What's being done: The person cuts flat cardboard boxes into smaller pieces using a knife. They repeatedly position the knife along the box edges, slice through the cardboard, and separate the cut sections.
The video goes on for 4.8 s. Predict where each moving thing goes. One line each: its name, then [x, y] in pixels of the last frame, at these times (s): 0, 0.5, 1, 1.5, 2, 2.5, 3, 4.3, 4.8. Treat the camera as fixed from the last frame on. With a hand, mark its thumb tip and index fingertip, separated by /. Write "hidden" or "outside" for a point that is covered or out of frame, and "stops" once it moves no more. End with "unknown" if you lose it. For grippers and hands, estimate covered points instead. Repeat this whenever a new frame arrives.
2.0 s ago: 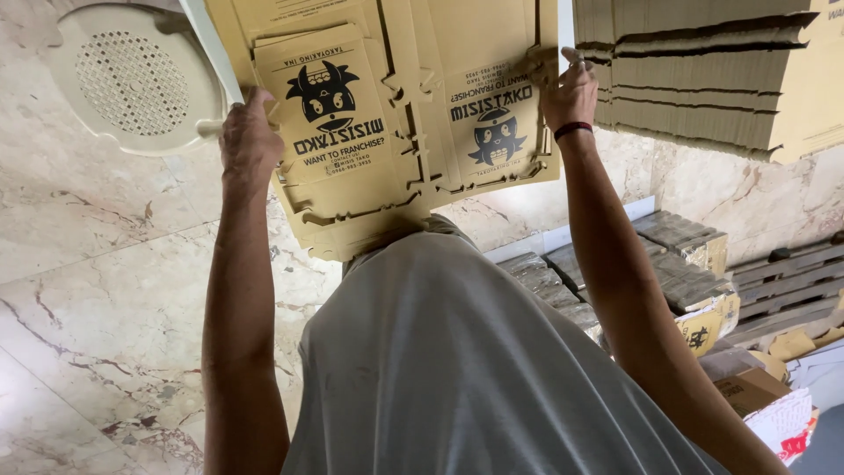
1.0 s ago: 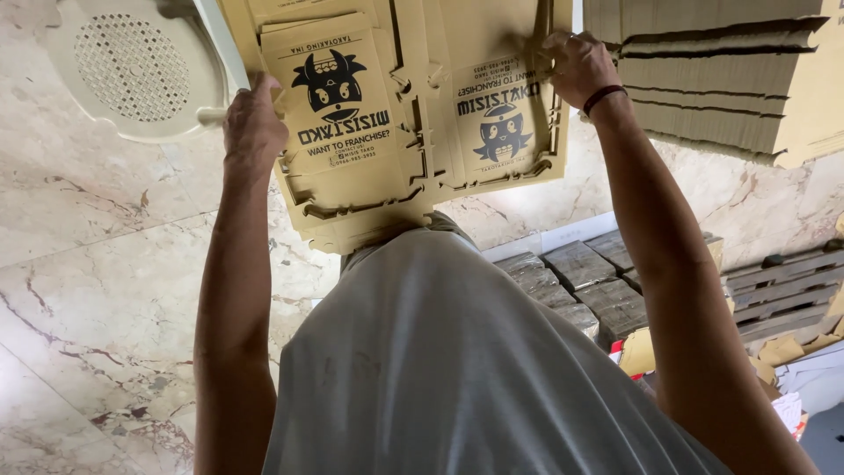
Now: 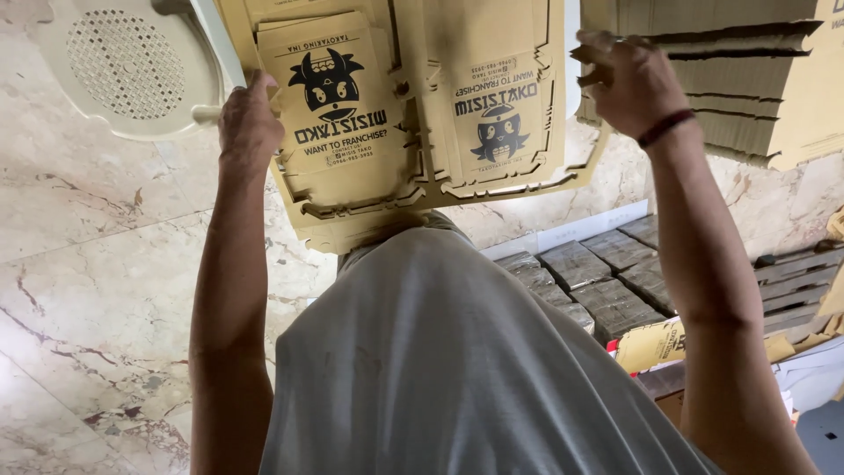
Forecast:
cardboard offcut frame: [422, 73] [407, 74] [408, 75] [423, 82] [431, 73] [433, 69] [426, 92] stops
left hand: [264, 121]/[272, 90] [267, 129]/[273, 93] [264, 125]/[272, 89] [281, 123]/[291, 84] [291, 133]/[307, 88] [297, 107]/[301, 70] [299, 116]/[306, 115] [290, 118]/[300, 104] [280, 129]/[296, 97]
right hand: [602, 81]/[578, 37] [554, 76]/[549, 35] [564, 81]/[545, 48] [577, 95]/[554, 39] [577, 78]/[564, 48] [600, 81]/[577, 45] [573, 96]/[551, 80] [563, 93]/[550, 84] [584, 96]/[558, 75]

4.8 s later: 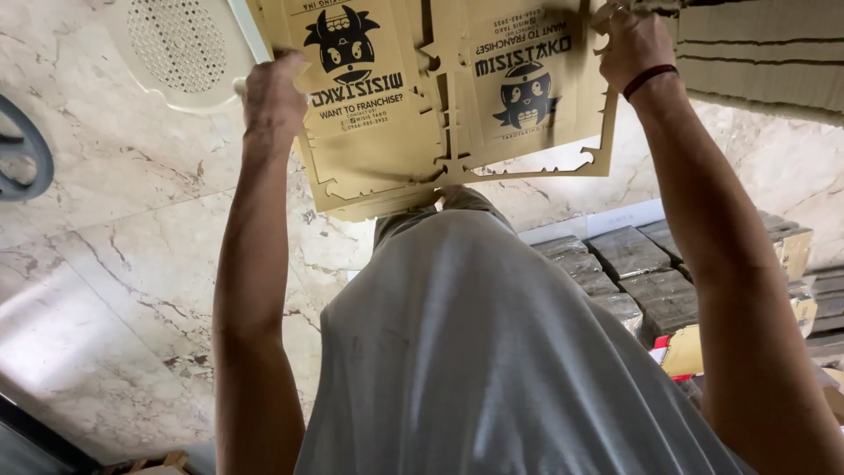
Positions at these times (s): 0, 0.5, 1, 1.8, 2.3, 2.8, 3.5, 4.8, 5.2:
cardboard offcut frame: [448, 53] [454, 22] outside outside outside stops
bundle of cut box blanks: [359, 99] [359, 99] [359, 99] [359, 99] [359, 99] [361, 103] [364, 132] outside outside
left hand: [290, 93]/[307, 61] [236, 73]/[261, 31] outside outside outside [328, 147]/[290, 153] [343, 214]/[342, 197] outside outside
right hand: [625, 50]/[594, 27] [704, 4]/outside outside outside outside [458, 81]/[469, 95] [438, 157]/[446, 132] outside outside

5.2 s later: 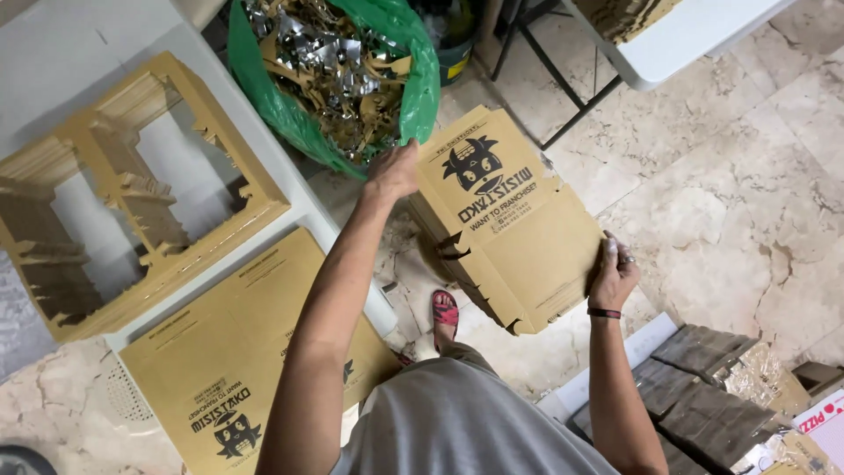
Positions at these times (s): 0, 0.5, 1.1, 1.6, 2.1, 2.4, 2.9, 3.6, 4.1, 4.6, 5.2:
printed die-cut cardboard sheets: [251, 363] [251, 363] [254, 368] [224, 376] [215, 376] [214, 380] [217, 379] [229, 372] [230, 377] [230, 373] [228, 382]
left hand: [412, 184]/[415, 157] [312, 316]/[293, 288] outside/[184, 471] outside outside outside outside outside outside outside outside
right hand: [609, 239]/[607, 232] [589, 335]/[571, 332] [379, 364]/[389, 356] [357, 361]/[374, 363] [344, 367]/[363, 370] [344, 368]/[364, 373] [353, 355]/[376, 362] [368, 353]/[380, 357] [371, 350]/[379, 361] [353, 368]/[363, 358] [328, 386]/[341, 386]

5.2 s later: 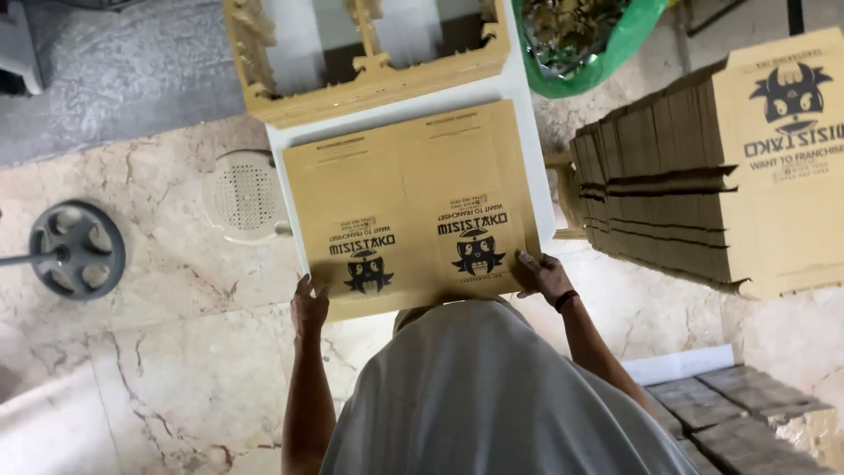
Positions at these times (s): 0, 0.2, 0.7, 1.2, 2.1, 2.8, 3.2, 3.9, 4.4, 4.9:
printed die-cut cardboard sheets: [413, 211] [409, 209] [403, 213] [408, 218] [416, 217] [410, 207] [411, 209] [417, 201] stops
left hand: [328, 284]/[317, 274] [311, 292]/[312, 283] [321, 307]/[315, 301] [326, 302]/[329, 301] [329, 307]/[322, 305] [450, 266]/[444, 230] [494, 271]/[519, 224] [499, 276]/[518, 225] [503, 249]/[520, 226] [512, 236]/[511, 177]
right hand: [516, 254]/[516, 261] [513, 262]/[514, 268] [507, 265]/[518, 272] [518, 257]/[535, 261] [519, 264]/[530, 263] [508, 285]/[513, 289] [508, 287]/[518, 297] [517, 277]/[518, 289] [509, 276]/[514, 285] [529, 214]/[522, 235]

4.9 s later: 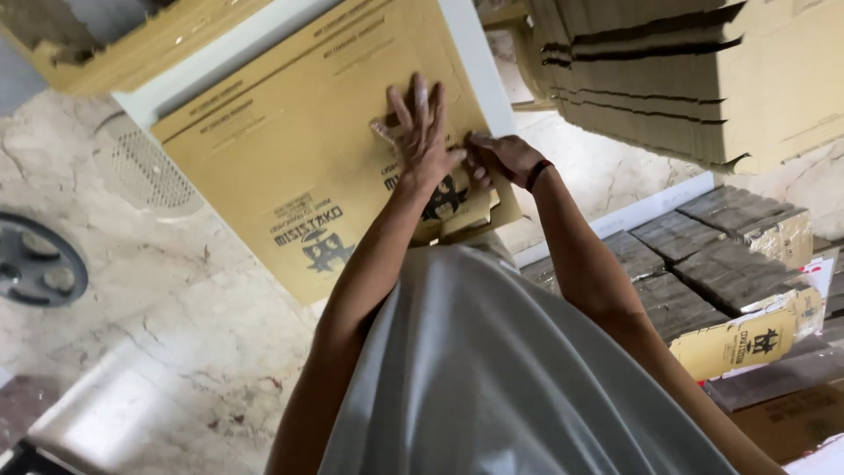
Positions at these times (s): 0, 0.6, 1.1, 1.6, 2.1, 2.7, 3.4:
left hand: [461, 157]/[442, 85] [456, 111]/[418, 59] [457, 112]/[403, 52] [444, 132]/[411, 58] [441, 129]/[412, 58] [447, 121]/[413, 63] [416, 115]/[440, 89]
right hand: [472, 135]/[469, 162] [462, 124]/[466, 149] [469, 118]/[465, 147] [470, 116]/[467, 146] [465, 110]/[461, 139] [455, 99]/[461, 136] [447, 96]/[465, 108]

